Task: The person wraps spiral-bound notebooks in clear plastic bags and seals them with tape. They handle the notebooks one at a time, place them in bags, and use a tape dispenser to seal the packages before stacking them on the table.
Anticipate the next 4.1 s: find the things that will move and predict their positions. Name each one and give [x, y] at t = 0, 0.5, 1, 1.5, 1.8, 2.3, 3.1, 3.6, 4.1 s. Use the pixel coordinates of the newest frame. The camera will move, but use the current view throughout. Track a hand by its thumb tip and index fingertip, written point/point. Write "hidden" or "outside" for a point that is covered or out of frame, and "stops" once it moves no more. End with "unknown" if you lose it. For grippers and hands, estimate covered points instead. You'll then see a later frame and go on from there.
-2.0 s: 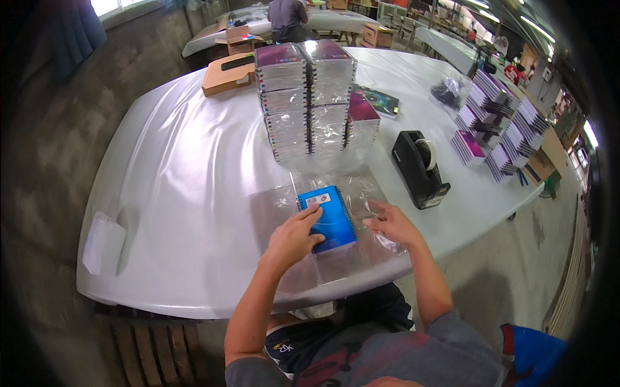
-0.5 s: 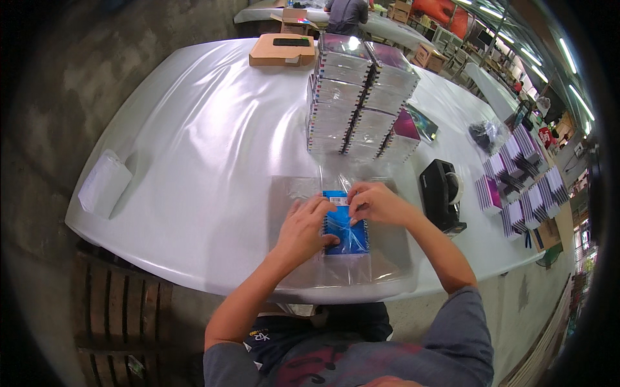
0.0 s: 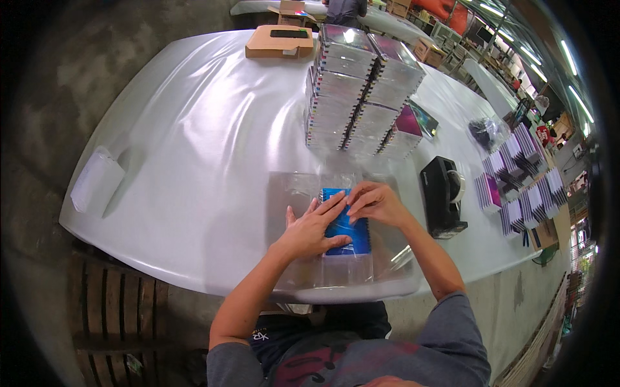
left hand: [349, 243]/[345, 201] [336, 217]/[332, 189] [332, 231]/[331, 202] [330, 230]/[329, 201] [329, 230]/[328, 201] [329, 231]/[331, 201] [328, 228]/[317, 189] [364, 273]/[313, 208] [343, 265]/[313, 221]
right hand: [352, 219]/[352, 214] [339, 225]/[325, 179] [383, 218]/[396, 181] [456, 212]/[452, 219] [468, 222]/[463, 221] [427, 232]/[428, 210] [336, 219]/[354, 167] [349, 248]/[369, 191] [340, 257]/[369, 208]

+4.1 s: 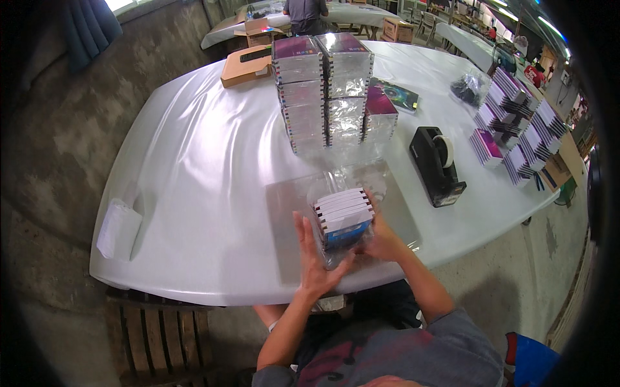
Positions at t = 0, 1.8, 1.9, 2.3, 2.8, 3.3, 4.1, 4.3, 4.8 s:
clear plastic wrapping sheet: [342, 226] [343, 228] [344, 227] [346, 225] [346, 224] [345, 227] [344, 221] [343, 214] [341, 208]
left hand: [348, 252]/[307, 218] [327, 260]/[340, 219] [327, 260]/[341, 219] [326, 253]/[343, 216] [315, 253]/[342, 218] [314, 262]/[346, 225] [332, 239]/[345, 229] [344, 220]/[344, 214] [341, 209]/[322, 184]
right hand: [347, 246]/[362, 194] [441, 184]/[446, 169] [451, 181]/[457, 170] [458, 177]/[454, 183] [461, 194]/[461, 195] [385, 206]/[374, 154] [386, 225]/[366, 196] [368, 231]/[361, 216] [346, 202]/[346, 191]

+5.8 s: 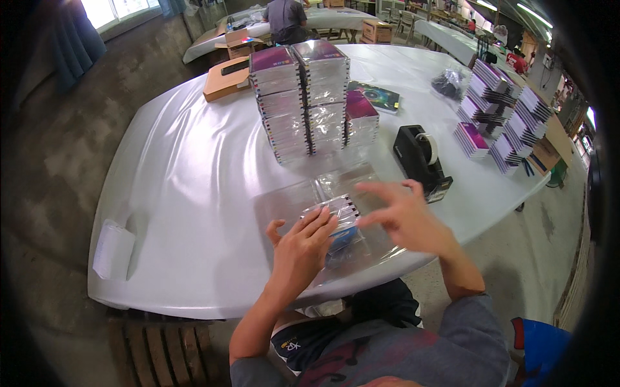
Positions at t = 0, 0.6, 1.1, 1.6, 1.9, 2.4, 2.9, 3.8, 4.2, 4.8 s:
stack of spiral notebooks with blue back cover: [332, 224] [336, 224] [336, 224] [335, 222] [334, 220] [336, 222] [338, 230] [322, 236] [324, 236] [325, 239]
clear plastic wrapping sheet: [332, 224] [336, 224] [336, 224] [335, 222] [334, 220] [336, 222] [338, 230] [322, 236] [324, 236] [325, 241]
left hand: [330, 239]/[335, 221] [331, 238]/[335, 222] [328, 240]/[335, 222] [328, 241]/[334, 217] [329, 239]/[320, 201] [330, 248]/[335, 216] [353, 230]/[347, 179] [332, 255]/[312, 234] [312, 280]/[289, 244] [308, 269]/[324, 234]
right hand: [381, 220]/[371, 210] [442, 168]/[439, 176] [455, 198]/[451, 202] [424, 203]/[416, 208] [341, 219]/[330, 237] [339, 228]/[333, 249] [324, 267]/[334, 273] [352, 247]/[341, 214] [366, 257]/[359, 219] [357, 262]/[332, 243]

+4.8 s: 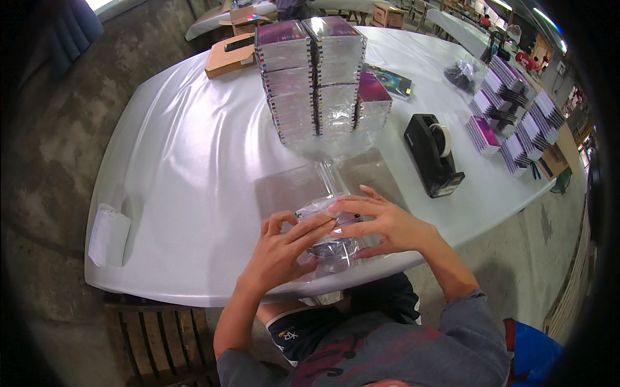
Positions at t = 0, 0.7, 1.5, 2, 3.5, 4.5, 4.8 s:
clear plastic wrapping sheet: [327, 232] [329, 234] [328, 232] [331, 233] [325, 227] [325, 212] [324, 219]
left hand: [309, 261]/[327, 226] [305, 258]/[331, 224] [297, 268]/[332, 230] [298, 269]/[337, 230] [315, 251]/[331, 225] [322, 210]/[315, 203] [321, 224]/[314, 218]
right hand: [360, 255]/[336, 236] [357, 145]/[350, 135] [459, 168]/[453, 171] [436, 198]/[430, 186] [355, 235]/[350, 186] [337, 233]/[336, 225] [334, 224]/[333, 212]

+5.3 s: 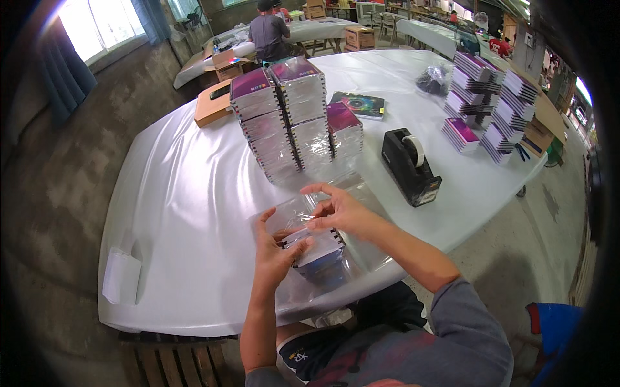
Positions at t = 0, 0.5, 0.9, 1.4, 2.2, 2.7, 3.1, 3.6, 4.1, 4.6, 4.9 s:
clear plastic wrapping sheet: [309, 234] [310, 240] [311, 241] [312, 235] [309, 242] [310, 250] [310, 251] [319, 251] stops
left hand: [314, 242]/[275, 209] [305, 240]/[268, 205] [304, 241]/[265, 205] [300, 238]/[265, 204] [286, 204]/[279, 198] [292, 239]/[290, 230] [301, 266]/[287, 225] [309, 262]/[308, 245] stops
right hand: [315, 227]/[304, 196] [295, 220]/[291, 212] [318, 227]/[307, 226] [291, 213]/[281, 200] [301, 235]/[304, 228] [303, 236]/[306, 230] [315, 258]/[314, 255] [423, 175]/[430, 176] [428, 169]/[425, 175] [441, 197]/[434, 191] [448, 209]/[446, 208]

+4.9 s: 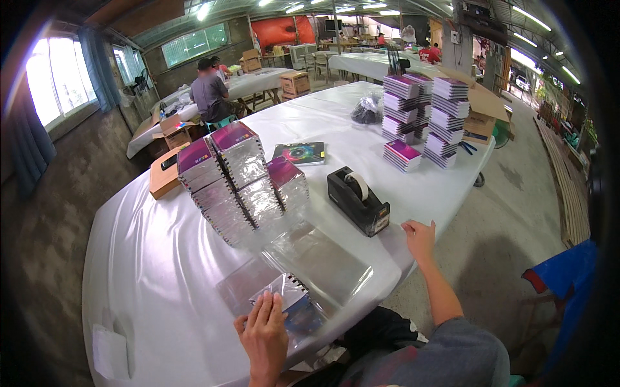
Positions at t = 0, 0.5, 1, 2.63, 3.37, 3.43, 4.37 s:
stack of spiral notebooks with blue back cover: [287, 301] [277, 300] [276, 297] [309, 144] [282, 157] [285, 155] [320, 153]
clear plastic wrapping sheet: [287, 301] [272, 301] [270, 300] [308, 142] [283, 156] [287, 154] [320, 153]
small stack of purple spiral notebooks: [402, 156] [402, 156] [402, 156] [402, 156] [402, 156] [402, 156] [384, 158]
left hand: [281, 315]/[275, 299] [286, 315]/[268, 297] [281, 316]/[275, 295] [292, 308]/[261, 279] [286, 309]/[260, 279] [287, 308]/[262, 277] [382, 151]/[380, 160]
right hand: [404, 228]/[403, 227] [303, 295]/[297, 301] [286, 305]/[285, 314] [317, 142]/[313, 132] [279, 153]/[286, 153] [282, 150]/[290, 147] [398, 154]/[402, 156]

